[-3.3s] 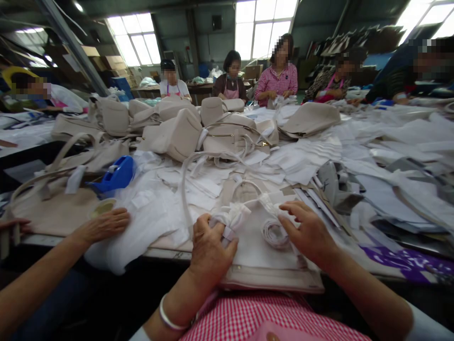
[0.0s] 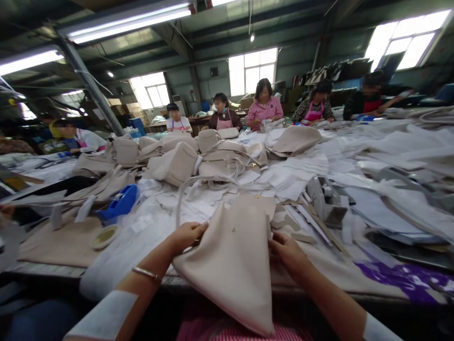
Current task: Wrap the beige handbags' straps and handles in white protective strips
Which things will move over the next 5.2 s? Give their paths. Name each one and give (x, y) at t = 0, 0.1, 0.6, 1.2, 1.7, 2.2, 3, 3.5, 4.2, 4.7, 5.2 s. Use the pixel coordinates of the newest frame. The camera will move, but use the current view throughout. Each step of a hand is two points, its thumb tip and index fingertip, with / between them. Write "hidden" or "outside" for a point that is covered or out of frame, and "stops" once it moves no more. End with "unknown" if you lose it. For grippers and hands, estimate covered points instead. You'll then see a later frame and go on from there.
beige handbag with flap and metal clasp: (233, 260) (238, 256) (234, 251) (234, 255) (236, 270) (242, 268) (237, 258) (240, 257) (242, 255) stops
left hand: (214, 220)/(209, 227) (211, 229)/(211, 238) (208, 267)/(207, 253) (198, 291)/(202, 274) (196, 267)/(202, 270) (210, 235)/(205, 227) (217, 230)/(219, 218) (221, 224)/(221, 214) (227, 217)/(230, 213) (245, 244)/(255, 230) (246, 247)/(256, 230)
right hand: (265, 235)/(263, 233) (264, 231)/(262, 229) (234, 224)/(223, 215) (214, 235)/(211, 237) (209, 233)/(211, 232) (207, 224)/(205, 216) (257, 226)/(257, 227) (266, 226)/(263, 226) (275, 241)/(271, 225) (276, 239)/(272, 226) (263, 221)/(271, 225)

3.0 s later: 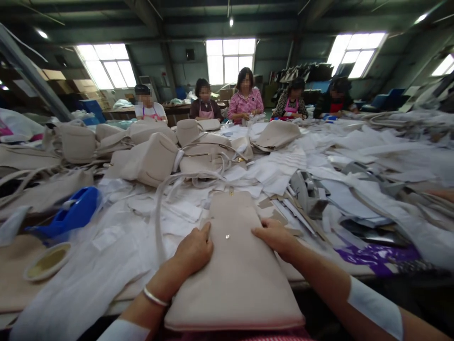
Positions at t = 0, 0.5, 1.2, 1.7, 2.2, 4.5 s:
beige handbag with flap and metal clasp: (233, 265) (235, 264) (236, 259) (238, 261) (239, 263) (253, 230)
left hand: (208, 237)/(209, 222) (212, 229)/(211, 218) (218, 220)/(220, 215) (242, 249)/(250, 232) (243, 253)/(251, 232) (243, 244)/(252, 227)
right hand: (253, 229)/(251, 228) (261, 227)/(257, 226) (269, 240)/(263, 223) (270, 238)/(264, 225) (257, 221)/(264, 224) (364, 201)/(365, 197)

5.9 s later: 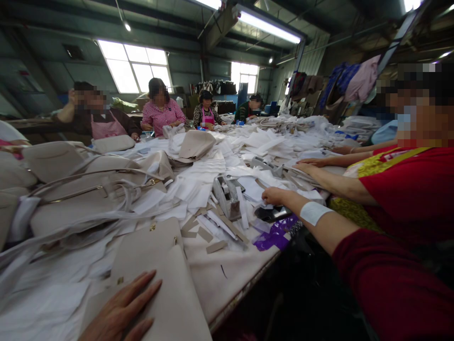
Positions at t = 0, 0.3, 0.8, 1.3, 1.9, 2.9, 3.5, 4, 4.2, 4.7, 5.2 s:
white protective sheet: (253, 189) (251, 190) (249, 188) (250, 188) (251, 189) (220, 171) (74, 293) (96, 302) (105, 297) (98, 306) (102, 307)
left hand: (147, 319)/(160, 283) (148, 319)/(161, 283) (148, 319)/(160, 283) (148, 319)/(159, 282) (147, 318)/(159, 283) (139, 330)/(153, 291) outside/(126, 335) outside/(106, 293) outside/(108, 291) outside/(116, 300) outside/(119, 318)

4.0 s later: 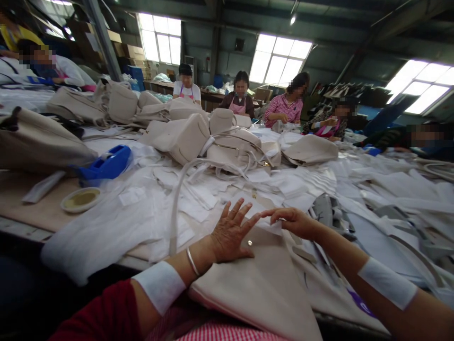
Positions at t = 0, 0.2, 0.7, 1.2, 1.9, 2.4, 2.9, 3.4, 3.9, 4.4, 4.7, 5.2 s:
white protective sheet: (261, 216) (263, 217) (262, 218) (257, 220) (258, 218) (257, 220) (258, 220) (258, 220) (257, 229) (266, 229) (260, 222) (265, 235)
left hand: (253, 258)/(260, 215) (254, 258)/(259, 214) (259, 260)/(256, 222) (258, 259)/(249, 232) (258, 259)/(246, 241) (257, 256)/(245, 241) (260, 258)/(249, 234) (259, 256)/(252, 232) (242, 245)/(244, 232) (274, 234)/(272, 226) (264, 229)/(264, 219) (265, 248)/(265, 224)
right hand: (276, 226)/(271, 228) (282, 232)/(279, 235) (283, 236)/(280, 240) (292, 237)/(284, 244) (241, 229)/(234, 220) (263, 257)/(249, 232) (253, 244)/(250, 243) (257, 253)/(257, 254) (243, 228)/(235, 216) unknown

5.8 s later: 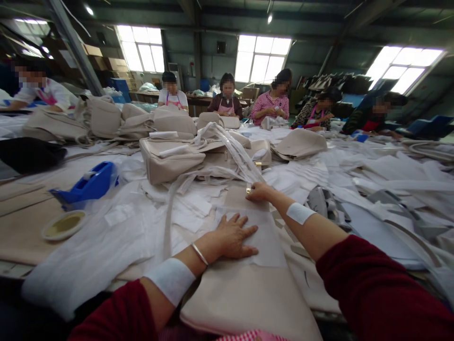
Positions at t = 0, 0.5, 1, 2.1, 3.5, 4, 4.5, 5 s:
beige handbag with flap and metal clasp: (248, 273) (247, 283) (239, 266) (251, 267) (251, 284) (246, 284) (245, 294) (233, 304)
white protective sheet: (257, 237) (262, 243) (260, 241) (261, 240) (267, 249) (261, 249) (250, 251) (238, 253)
left hand: (259, 254)/(258, 227) (258, 254)/(259, 227) (257, 259)/(257, 229) (258, 256)/(258, 227) (258, 255)/(260, 227) (252, 259)/(255, 234) (238, 266)/(233, 265) (223, 247)/(211, 244)
right hand: (248, 196)/(251, 194) (248, 204)/(251, 209) unknown

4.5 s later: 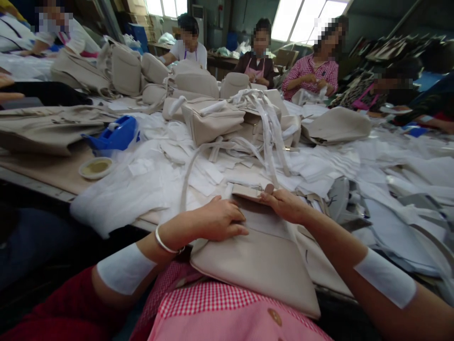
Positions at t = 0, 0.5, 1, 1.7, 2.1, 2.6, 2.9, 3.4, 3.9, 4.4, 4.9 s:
white protective sheet: (261, 220) (248, 220) (237, 219) (230, 218) (234, 218) (236, 220) (237, 221) (233, 221) (234, 223) (236, 219) (257, 231)
left hand: (247, 229)/(241, 228) (234, 211)/(221, 208) (228, 221)/(229, 218) (228, 221)/(231, 217) (235, 217)/(233, 215) (235, 212)/(229, 215) (232, 218)/(230, 214) (232, 225)/(231, 218) (233, 226)/(231, 214) (237, 208)/(228, 212) (239, 219)/(233, 218)
right hand: (259, 194)/(270, 211) (251, 206)/(259, 218) (252, 203)/(260, 215) (248, 217)/(254, 226) (250, 219)/(247, 221) (255, 218)/(251, 225) (253, 218)/(252, 227) (249, 222)/(249, 230) (250, 226)/(249, 232) (261, 229)/(254, 220) (280, 228)/(270, 233)

